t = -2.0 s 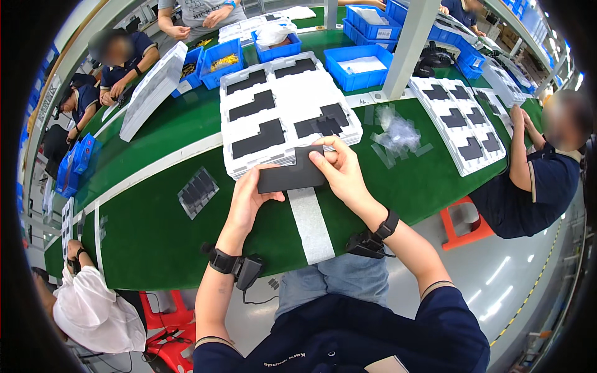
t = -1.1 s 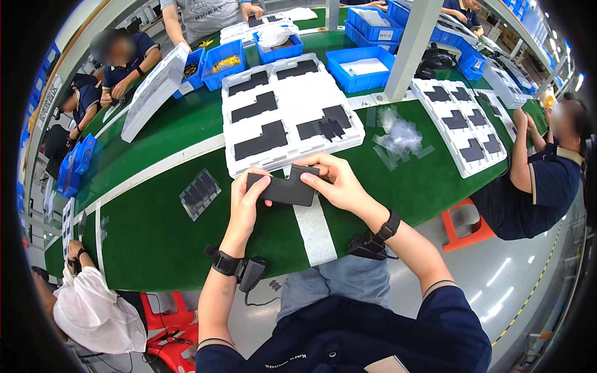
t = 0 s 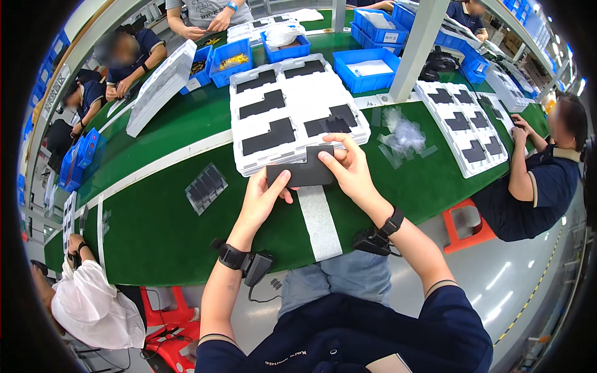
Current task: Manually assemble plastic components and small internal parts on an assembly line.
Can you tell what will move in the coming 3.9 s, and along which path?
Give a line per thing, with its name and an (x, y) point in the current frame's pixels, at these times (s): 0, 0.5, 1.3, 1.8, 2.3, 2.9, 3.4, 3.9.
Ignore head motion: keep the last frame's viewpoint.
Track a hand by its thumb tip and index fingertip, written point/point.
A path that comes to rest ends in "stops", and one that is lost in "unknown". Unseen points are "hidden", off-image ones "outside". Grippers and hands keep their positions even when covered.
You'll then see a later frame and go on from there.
black L-shaped battery: (303, 172) (303, 170) (299, 169) (295, 164) (313, 112) (322, 93) (314, 92) (317, 91)
right hand: (321, 154)/(323, 140) (319, 152)/(325, 149) (313, 162)/(307, 154) (311, 165)/(307, 162) (331, 111)/(332, 122) (337, 83)/(340, 92) (323, 110)/(328, 88) (326, 108)/(335, 89)

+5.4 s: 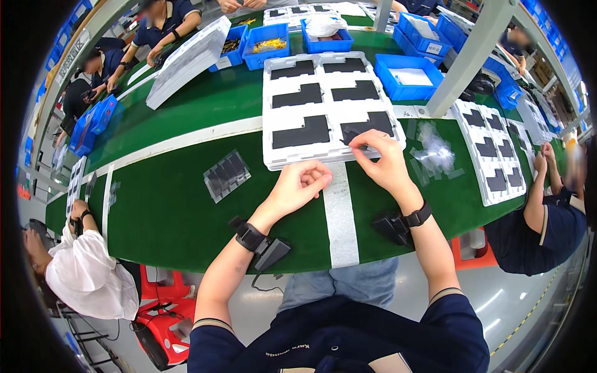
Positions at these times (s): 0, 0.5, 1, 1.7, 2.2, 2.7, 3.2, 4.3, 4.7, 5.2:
black L-shaped battery: (298, 97) (298, 97) (298, 97) (298, 97) (298, 97) (298, 97) (298, 97) (298, 97) (299, 92) (302, 160)
clear sheet of black adhesive strips: (354, 137) (354, 140) (352, 141) (327, 164) (323, 166) (308, 153) (342, 204) stops
left hand: (329, 179)/(328, 178) (321, 168)/(320, 164) (318, 167)/(317, 164) (319, 171)/(315, 160) (317, 173)/(313, 169) (301, 165)/(296, 165) (331, 218)/(329, 214) (311, 97)/(295, 80) (294, 92)/(294, 75) (293, 160)/(294, 129)
right hand: (356, 151)/(354, 145) (355, 150)/(356, 139) (348, 154)/(349, 140) (336, 174)/(336, 157) (336, 168)/(338, 156) (353, 142)/(353, 140) (417, 113)/(426, 105) (388, 117)/(389, 110) (377, 123)/(376, 117) (336, 197)/(332, 183)

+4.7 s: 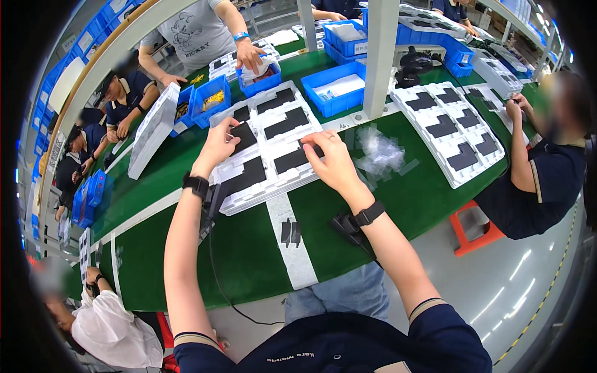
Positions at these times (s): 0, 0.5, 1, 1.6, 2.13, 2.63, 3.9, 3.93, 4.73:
black L-shaped battery: (242, 138) (248, 200) (267, 205) stops
left hand: (239, 139)/(236, 123) (244, 201)/(235, 176) (265, 208)/(260, 196) (259, 200)/(258, 197) (261, 203)/(258, 200) (257, 199)/(256, 197) stops
right hand: (308, 146)/(308, 141) (293, 224)/(287, 212) (290, 232)/(287, 220) (281, 199)/(273, 182) (276, 201)/(275, 181) (284, 181)/(285, 166) (276, 199)/(274, 191) (276, 199)/(274, 190) (275, 194)/(275, 188)

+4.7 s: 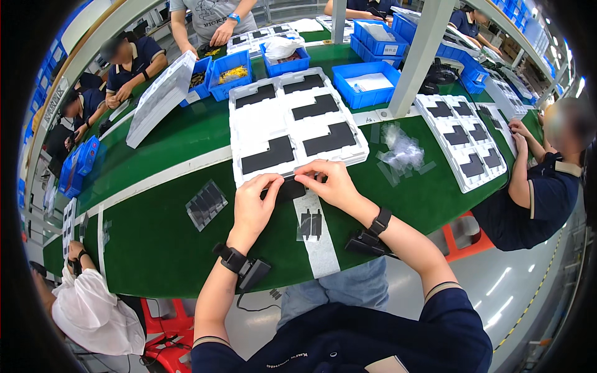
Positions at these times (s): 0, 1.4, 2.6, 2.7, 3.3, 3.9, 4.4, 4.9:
left hand: (278, 180)/(277, 177) (287, 184)/(281, 178) (284, 189)/(282, 183) (284, 189)/(282, 183) (283, 184)/(281, 180) (284, 184)/(281, 174) (266, 172)/(271, 173) (268, 177)/(272, 176)
right hand: (298, 178)/(298, 172) (297, 180)/(295, 173) (300, 184)/(301, 180) (300, 184)/(300, 180) (299, 183)/(299, 177) (298, 191)/(290, 170) (305, 177)/(298, 153) (311, 180)/(303, 159)

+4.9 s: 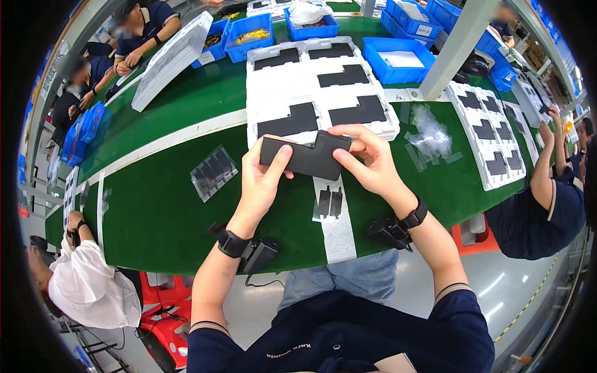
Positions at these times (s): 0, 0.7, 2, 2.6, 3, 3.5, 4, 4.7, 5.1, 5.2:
black L-shaped battery: (308, 159) (321, 177) (369, 199) stops
clear sheet of black adhesive strips: (329, 203) (329, 203) (336, 217) (335, 216) (337, 214) (343, 216) (332, 210) stops
left hand: (288, 146)/(292, 146) (294, 153)/(303, 158) (332, 222)/(333, 207) (331, 223)/(330, 210) (333, 222)/(333, 209) (337, 209)/(332, 208) (330, 207)/(326, 200) unknown
right hand: (336, 154)/(329, 129) (367, 169)/(342, 152) (368, 230)/(360, 217) (368, 234)/(358, 219) (368, 233)/(369, 221) (370, 232)/(383, 223) (369, 228)/(376, 221) (366, 234)/(358, 222) stops

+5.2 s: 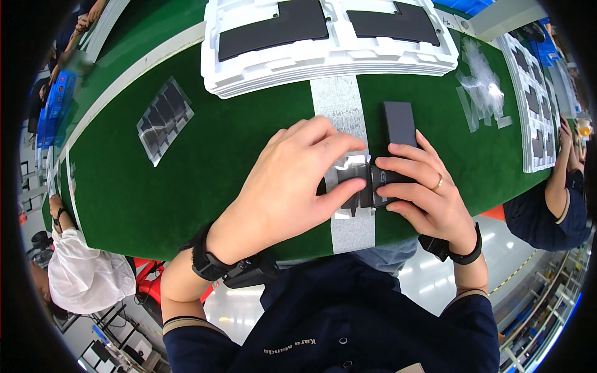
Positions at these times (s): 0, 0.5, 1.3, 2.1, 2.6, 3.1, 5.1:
black L-shaped battery: (400, 155) (398, 157) (405, 166) (402, 167) (410, 165) (402, 160) (394, 157)
clear sheet of black adhesive strips: (354, 186) (354, 191) (360, 200) (357, 200) (346, 184) (345, 182) hidden
left hand: (350, 180)/(350, 161) (351, 172)/(347, 164) (357, 180)/(349, 176) (355, 181)/(344, 177) (345, 171)/(337, 167) (336, 176)/(341, 158) unknown
right hand: (391, 208)/(385, 194) (389, 208)/(383, 187) (387, 220)/(405, 209) (383, 219)/(406, 207) (387, 217)/(412, 207) (394, 210)/(389, 187) (384, 209)/(379, 196)

